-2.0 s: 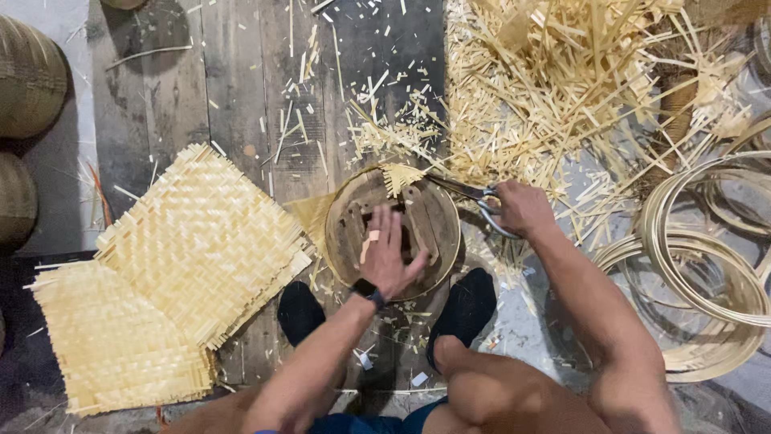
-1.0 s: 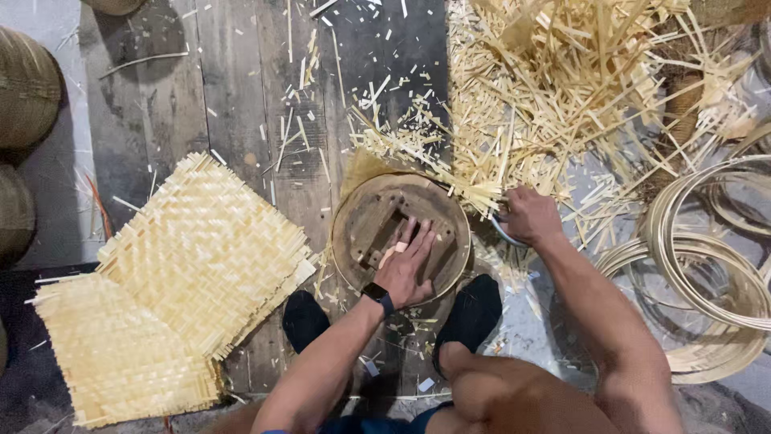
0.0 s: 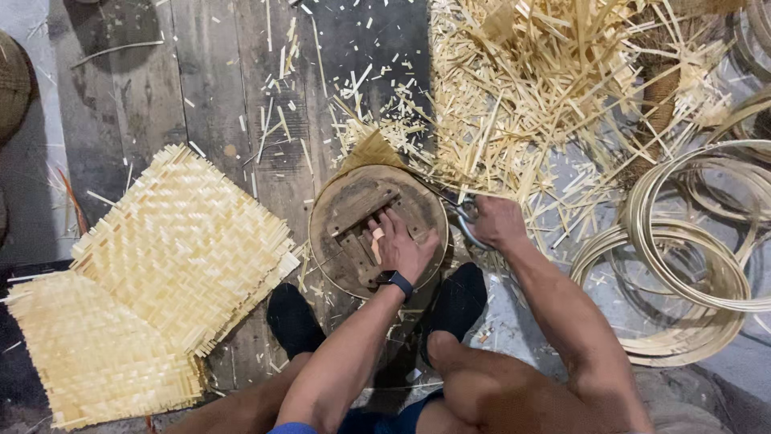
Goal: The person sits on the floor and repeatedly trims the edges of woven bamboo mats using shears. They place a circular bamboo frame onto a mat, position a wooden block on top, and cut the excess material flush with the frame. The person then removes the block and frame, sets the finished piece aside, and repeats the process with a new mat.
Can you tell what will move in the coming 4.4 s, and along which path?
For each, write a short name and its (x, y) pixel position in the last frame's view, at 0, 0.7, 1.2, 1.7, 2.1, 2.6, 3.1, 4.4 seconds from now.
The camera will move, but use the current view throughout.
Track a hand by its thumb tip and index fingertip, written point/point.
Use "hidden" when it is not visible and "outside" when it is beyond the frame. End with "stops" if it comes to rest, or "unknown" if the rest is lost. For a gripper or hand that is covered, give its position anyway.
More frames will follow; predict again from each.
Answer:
metal shears: (458, 206) (443, 187) (450, 186) (452, 177) (464, 184) (496, 158) (530, 164) (530, 164)
round wooden block: (378, 230) (381, 225) (384, 224) (393, 226) (389, 230) (390, 231) (409, 232) (392, 232)
round woven bamboo tray with rim: (378, 230) (381, 225) (384, 224) (393, 226) (389, 230) (390, 231) (409, 232) (392, 230)
left hand: (434, 233)/(387, 210) (432, 257)/(399, 212) (425, 271)/(406, 217) (413, 283)/(416, 228) (395, 281)/(412, 242) (394, 287)/(412, 246) (427, 171)/(420, 164) (350, 183)/(337, 184)
right hand: (462, 212)/(478, 215) (448, 201)/(476, 183) (451, 188)/(475, 184) (477, 189)/(483, 170) (468, 196)/(483, 178) (501, 179)/(512, 165) (471, 209)/(469, 208) (459, 228)/(461, 230)

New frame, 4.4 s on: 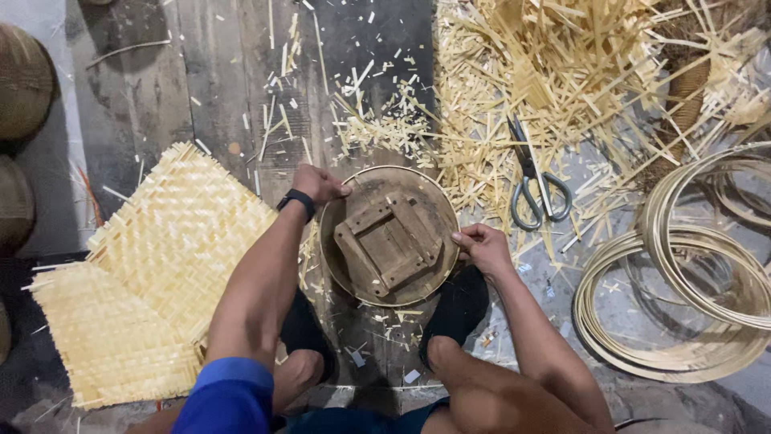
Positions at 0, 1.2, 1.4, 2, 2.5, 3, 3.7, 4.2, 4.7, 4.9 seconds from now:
round wooden block: (388, 237) (384, 224) (382, 224) (383, 219) (382, 221) (394, 207) (448, 268) (456, 246) (397, 216) (391, 225)
round woven bamboo tray with rim: (388, 236) (386, 222) (384, 222) (384, 217) (383, 219) (394, 179) (359, 205) outside stops
square woven bamboo mat: (187, 241) (187, 241) (187, 241) (187, 241) (187, 241) (187, 241) (187, 241) (187, 241) (187, 241) (174, 257)
left hand: (347, 189)/(335, 189) (377, 287)/(375, 288) (379, 284)/(380, 285) (376, 282)/(370, 283) (348, 256)/(346, 260) (357, 218)/(358, 198) (317, 238)/(319, 249) (370, 151)/(367, 144) (265, 261)/(238, 230) (265, 266)/(249, 251)
right hand: (455, 235)/(458, 237) (456, 227)/(458, 227) (455, 228)/(459, 229) (450, 244)/(456, 252) (447, 238)/(454, 235) (401, 216)/(404, 198) (513, 267)/(488, 245) (530, 244)/(506, 226) (487, 220)/(467, 205) (459, 237)/(454, 221)

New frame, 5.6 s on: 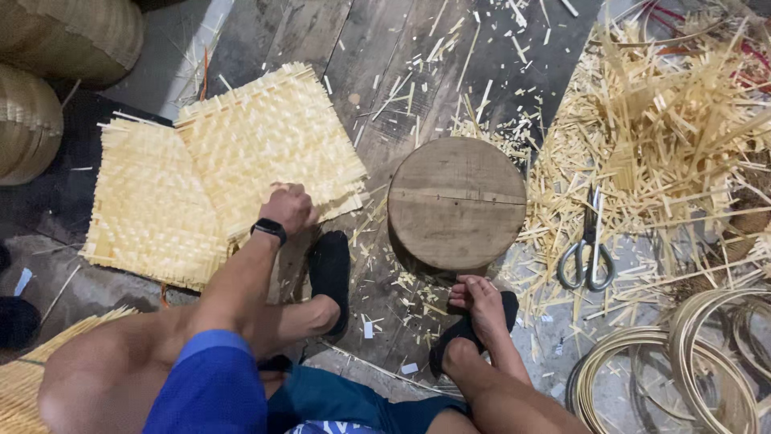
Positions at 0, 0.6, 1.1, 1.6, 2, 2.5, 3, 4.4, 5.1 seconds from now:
square woven bamboo mat: (272, 147) (275, 149) (252, 131) (257, 80) (386, 74) (472, 203) (468, 203) (463, 208) (459, 214)
left hand: (312, 211)/(303, 199) (300, 207)/(296, 180) (258, 137)/(267, 122) (183, 90)/(192, 85) (342, 163)/(365, 138) (403, 207)/(381, 179) (394, 195)/(383, 196) (390, 200)/(376, 196) (371, 159)/(340, 133)
right hand: (471, 279)/(460, 279) (478, 287)/(468, 286) (487, 288)/(479, 287) (524, 281)/(512, 280) (544, 266)/(526, 263) (514, 240)/(521, 244) (471, 239)/(495, 214) (619, 292)/(657, 294) outside

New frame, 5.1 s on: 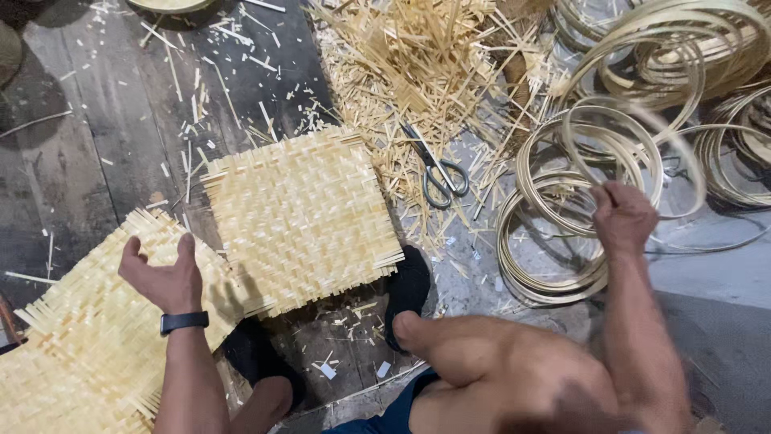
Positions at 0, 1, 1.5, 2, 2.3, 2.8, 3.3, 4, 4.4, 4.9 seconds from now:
thin bamboo hoop: (635, 159) (344, 238) (333, 241) (318, 218) (296, 193) (294, 189) (277, 194) (300, 220) stops
left hand: (186, 237)/(133, 238) (262, 207)/(283, 224) (248, 208)/(259, 232) (208, 226)/(221, 254) (196, 231)/(221, 254) (205, 244)/(227, 260) (179, 246)/(202, 254) (234, 254)/(226, 250) (234, 250)/(227, 247) (238, 249)/(234, 253)
right hand: (593, 190)/(595, 189) (296, 191)/(330, 166) (322, 162)/(346, 176) (388, 131)/(409, 158) (392, 144)/(385, 168) (402, 149)/(378, 171) (388, 165)/(361, 172) (365, 200)/(368, 195) stops

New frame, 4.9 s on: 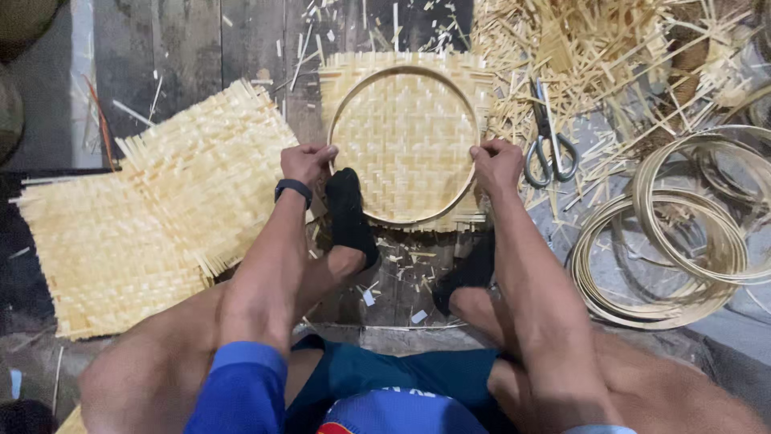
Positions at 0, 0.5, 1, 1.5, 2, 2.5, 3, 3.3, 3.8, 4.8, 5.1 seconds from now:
square woven bamboo mat: (405, 140) (405, 140) (414, 111) (412, 111) (407, 123) (403, 128) (403, 144) (403, 155) (417, 120) (428, 133) (418, 146)
thin bamboo hoop: (404, 146) (401, 147) (416, 136) (410, 140) (406, 140) (401, 141) (407, 152) (407, 159) (417, 123) (429, 137) (418, 146)
left hand: (334, 149)/(327, 151) (333, 148)/(326, 150) (407, 52)/(403, 49) (407, 52)/(403, 61) (400, 55)/(388, 70) (398, 55)/(380, 61) (338, 112)/(336, 133) (339, 115)/(336, 128) (337, 118)/(333, 120) (346, 115)/(359, 113) (377, 138)/(358, 144)
right hand: (475, 150)/(479, 148) (471, 153)/(476, 152) (376, 206)/(382, 158) (428, 57)/(432, 49) (465, 66)/(461, 94) (448, 43)/(459, 54) (354, 58)/(397, 84) (370, 71)/(391, 57) (579, 129)/(599, 136) (517, 115)/(496, 123) (458, 126)/(477, 104)

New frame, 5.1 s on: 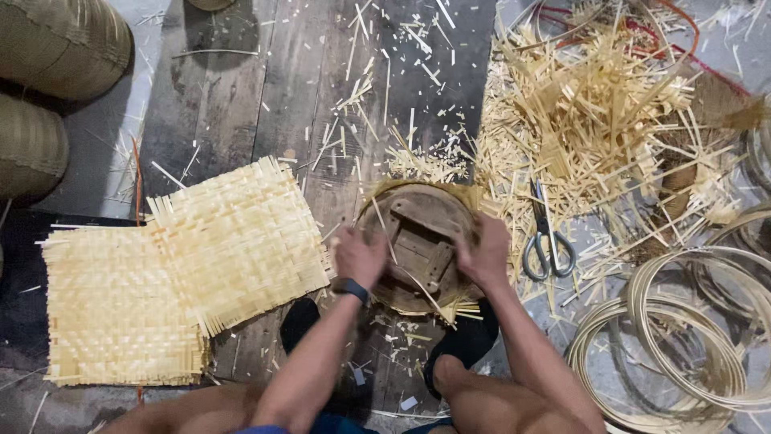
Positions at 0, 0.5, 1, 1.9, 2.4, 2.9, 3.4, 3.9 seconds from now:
metal shears: (542, 227) (542, 227) (543, 236) (493, 267) (499, 254) (502, 250) (500, 241) (497, 243)
square woven bamboo mat: (418, 248) (411, 257) (411, 263) (412, 255) stops
left hand: (381, 236)/(363, 238) (389, 255)/(375, 221) (439, 237)/(397, 217) (453, 270)/(438, 226) (446, 279)/(443, 232) (439, 286)/(448, 240) (428, 290)/(452, 250) (454, 270)/(415, 233)
right hand: (456, 235)/(474, 217) (430, 251)/(433, 213) (539, 268)/(564, 256) (497, 282)/(509, 282) (504, 268)/(518, 263) (500, 265)/(518, 261) (504, 254)/(520, 243) (495, 263)/(516, 247)

